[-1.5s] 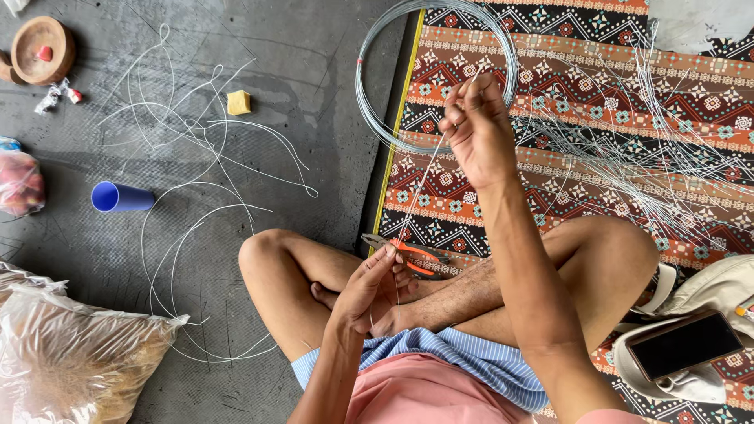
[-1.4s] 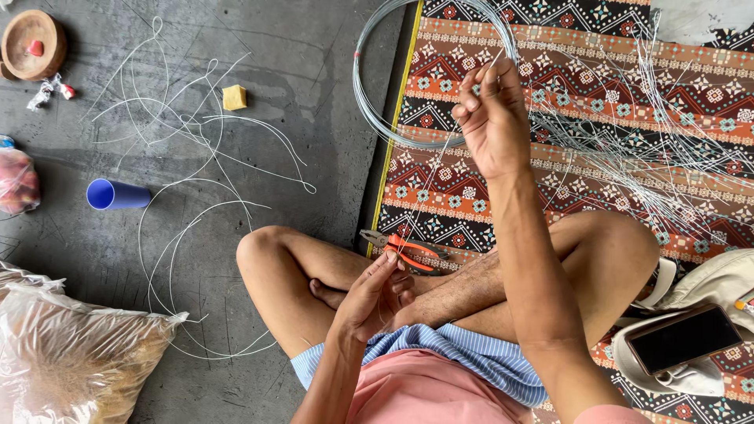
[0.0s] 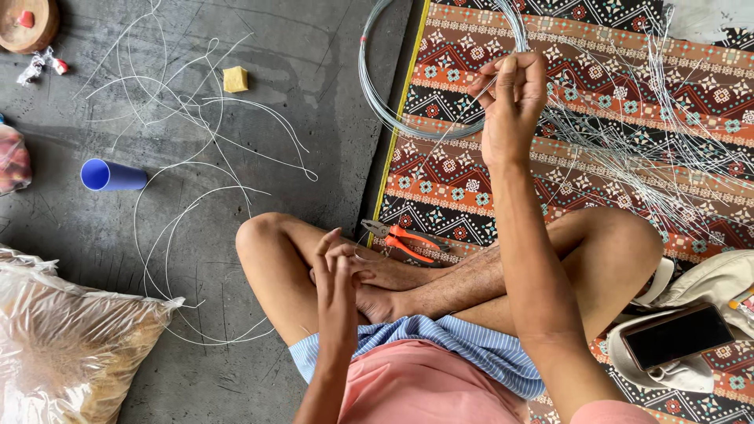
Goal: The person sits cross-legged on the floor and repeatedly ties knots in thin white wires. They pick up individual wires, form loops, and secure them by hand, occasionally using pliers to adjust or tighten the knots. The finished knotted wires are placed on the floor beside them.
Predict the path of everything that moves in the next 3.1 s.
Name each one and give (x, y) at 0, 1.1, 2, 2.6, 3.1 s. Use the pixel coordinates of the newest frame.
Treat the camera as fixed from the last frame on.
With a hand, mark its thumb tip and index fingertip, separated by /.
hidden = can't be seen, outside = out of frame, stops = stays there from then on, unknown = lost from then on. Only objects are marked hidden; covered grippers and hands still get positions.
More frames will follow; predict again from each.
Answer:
thin white wire: (422, 165) (430, 184) (426, 183) (427, 177) (440, 174)
left hand: (349, 260)/(340, 236) (370, 272)/(291, 258) (360, 277)/(296, 275) (346, 260)/(316, 248) (364, 260)/(347, 234)
right hand: (508, 60)/(499, 71) (504, 79)/(505, 81) (499, 78)/(501, 78) (520, 72)/(519, 74) (547, 62)/(546, 67)

